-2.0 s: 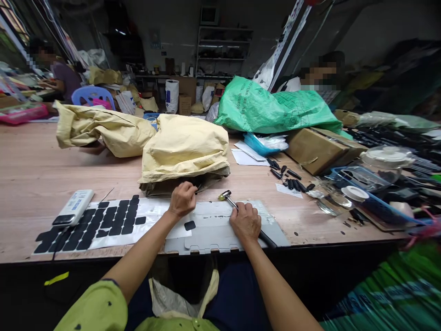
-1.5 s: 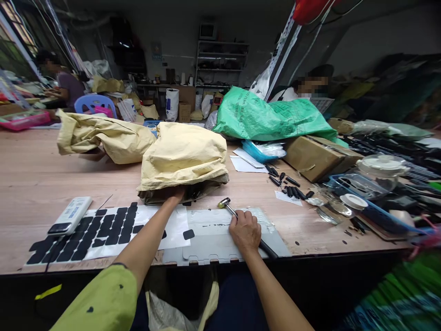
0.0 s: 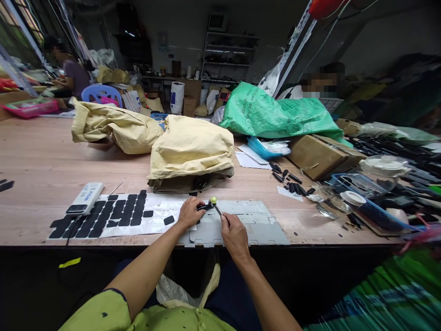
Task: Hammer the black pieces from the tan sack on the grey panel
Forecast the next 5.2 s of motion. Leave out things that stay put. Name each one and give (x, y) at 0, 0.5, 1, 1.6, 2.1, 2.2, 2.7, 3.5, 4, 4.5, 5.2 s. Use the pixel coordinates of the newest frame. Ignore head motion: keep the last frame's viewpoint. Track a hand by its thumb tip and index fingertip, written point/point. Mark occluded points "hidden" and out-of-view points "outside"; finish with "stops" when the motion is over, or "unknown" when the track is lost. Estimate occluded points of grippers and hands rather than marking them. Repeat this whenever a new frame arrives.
small yellow-headed hammer: (222, 216) (227, 211) (236, 207) (238, 207) (237, 207) (237, 207) (237, 206) (227, 216) (221, 214) (235, 206) (235, 205)
black oblong piece: hidden hidden hidden hidden hidden hidden (198, 183) (205, 209) (205, 208) (206, 206) (210, 256)
left hand: (203, 210)/(206, 206) (204, 209)/(205, 206) (202, 203)/(205, 205) (191, 266)/(189, 269) (206, 192)/(206, 193) (198, 181)/(197, 182) (199, 187)/(197, 187) (206, 210)/(206, 207) (205, 210)/(205, 208) (204, 206)/(205, 209) (206, 249)/(205, 252)
right hand: (224, 216)/(219, 215) (229, 212)/(226, 209) (237, 209)/(238, 206) (237, 210)/(239, 207) (237, 209)/(239, 206) (237, 209)/(239, 206) (237, 208)/(239, 206) (229, 215)/(225, 213) (223, 216)/(219, 214) (234, 207)/(233, 206) (235, 207)/(236, 205)

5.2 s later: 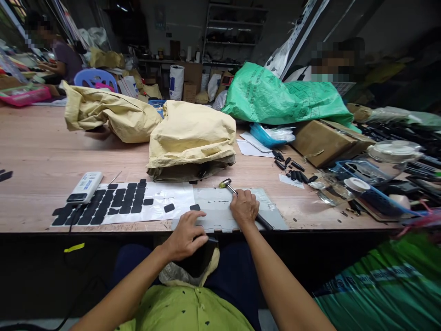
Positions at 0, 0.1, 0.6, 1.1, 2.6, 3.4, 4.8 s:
small yellow-headed hammer: (235, 193) (235, 193) (235, 192) (235, 193) (222, 202) (236, 195) (234, 193)
black oblong piece: hidden hidden hidden (204, 174) (205, 194) (207, 194) hidden
left hand: (206, 235)/(204, 238) (203, 250)/(202, 246) (208, 175)/(204, 172) (205, 179)/(202, 173) (205, 197)/(206, 193) (205, 196)/(205, 193) (200, 171)/(198, 167)
right hand: (235, 195)/(236, 193) (235, 195)/(236, 193) (235, 195)/(236, 193) (235, 195)/(236, 193) (226, 201)/(221, 200) (236, 195)/(236, 193) (235, 195)/(236, 192)

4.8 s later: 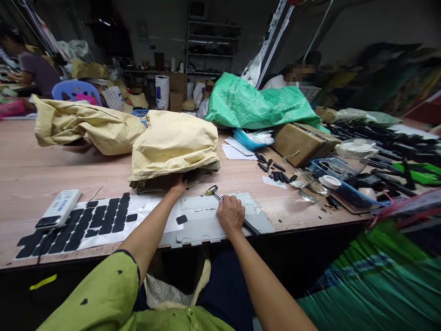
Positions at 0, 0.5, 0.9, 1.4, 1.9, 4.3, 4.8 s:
small yellow-headed hammer: (221, 200) (221, 199) (219, 202) (211, 209) (218, 200) (222, 198) (222, 197)
left hand: (187, 180)/(184, 175) (194, 205)/(192, 202) (194, 205)/(193, 201) (194, 205)/(193, 201) (194, 205)/(193, 202) (193, 176)/(193, 170) (193, 208)/(193, 204)
right hand: (222, 201)/(223, 198) (222, 201)/(223, 198) (220, 203)/(217, 200) (212, 209)/(209, 207) (218, 202)/(216, 199) (223, 200)/(223, 197) (223, 200)/(223, 198)

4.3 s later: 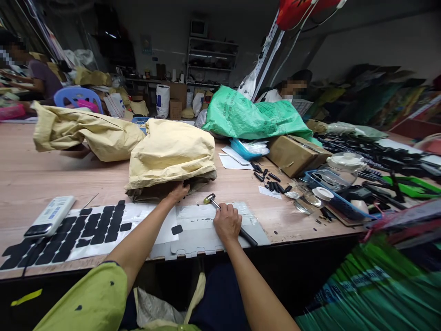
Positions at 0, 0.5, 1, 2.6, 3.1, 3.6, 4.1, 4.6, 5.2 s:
small yellow-headed hammer: (218, 208) (219, 207) (210, 219) (218, 209) (218, 210) (218, 210) (218, 209) (208, 220) (206, 217)
black oblong piece: hidden (189, 215) (189, 215) (183, 287) hidden hidden hidden hidden hidden
left hand: (190, 185)/(190, 179) (189, 218)/(190, 214) (190, 218)/(190, 213) (178, 288)/(182, 285) unknown
right hand: (219, 210)/(220, 207) (220, 210)/(219, 208) (211, 221)/(208, 217) (218, 212)/(219, 209) (218, 212)/(219, 209) (218, 211)/(219, 209) (218, 211)/(219, 208) (210, 221)/(206, 218) (207, 218)/(205, 215)

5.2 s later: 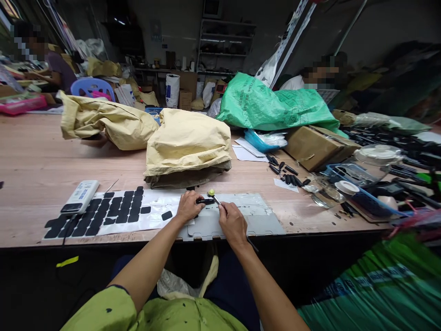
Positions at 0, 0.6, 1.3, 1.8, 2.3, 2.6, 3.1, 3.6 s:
small yellow-headed hammer: (220, 205) (231, 199) (231, 198) (232, 199) (232, 198) (232, 198) (222, 204) (214, 209)
left hand: (203, 204)/(203, 200) (203, 200)/(204, 201) (188, 275)/(192, 265) (208, 166)/(205, 162) (204, 174)/(201, 171) (203, 205)/(203, 201) stops
right hand: (222, 205)/(219, 203) (231, 201)/(233, 198) (231, 201)/(233, 198) (232, 200)/(233, 198) (231, 200)/(233, 198) (231, 200)/(232, 198) (224, 206)/(219, 202) (216, 209)/(213, 205)

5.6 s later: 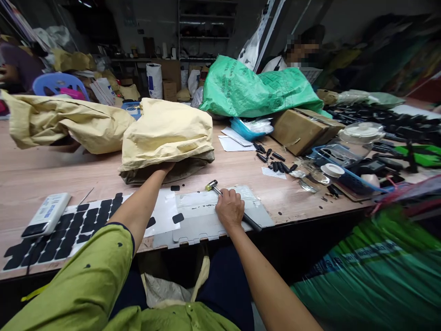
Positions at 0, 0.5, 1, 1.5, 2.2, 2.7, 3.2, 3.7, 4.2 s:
small yellow-headed hammer: (220, 193) (220, 194) (220, 193) (222, 196) (201, 210) (218, 194) stops
black oblong piece: hidden hidden (170, 173) (188, 202) (187, 201) (189, 202) (187, 280) hidden hidden
right hand: (221, 196)/(222, 193) (221, 196)/(222, 193) (220, 196)/(222, 193) (221, 196)/(219, 194) (203, 210)/(200, 206) (219, 196)/(219, 192) stops

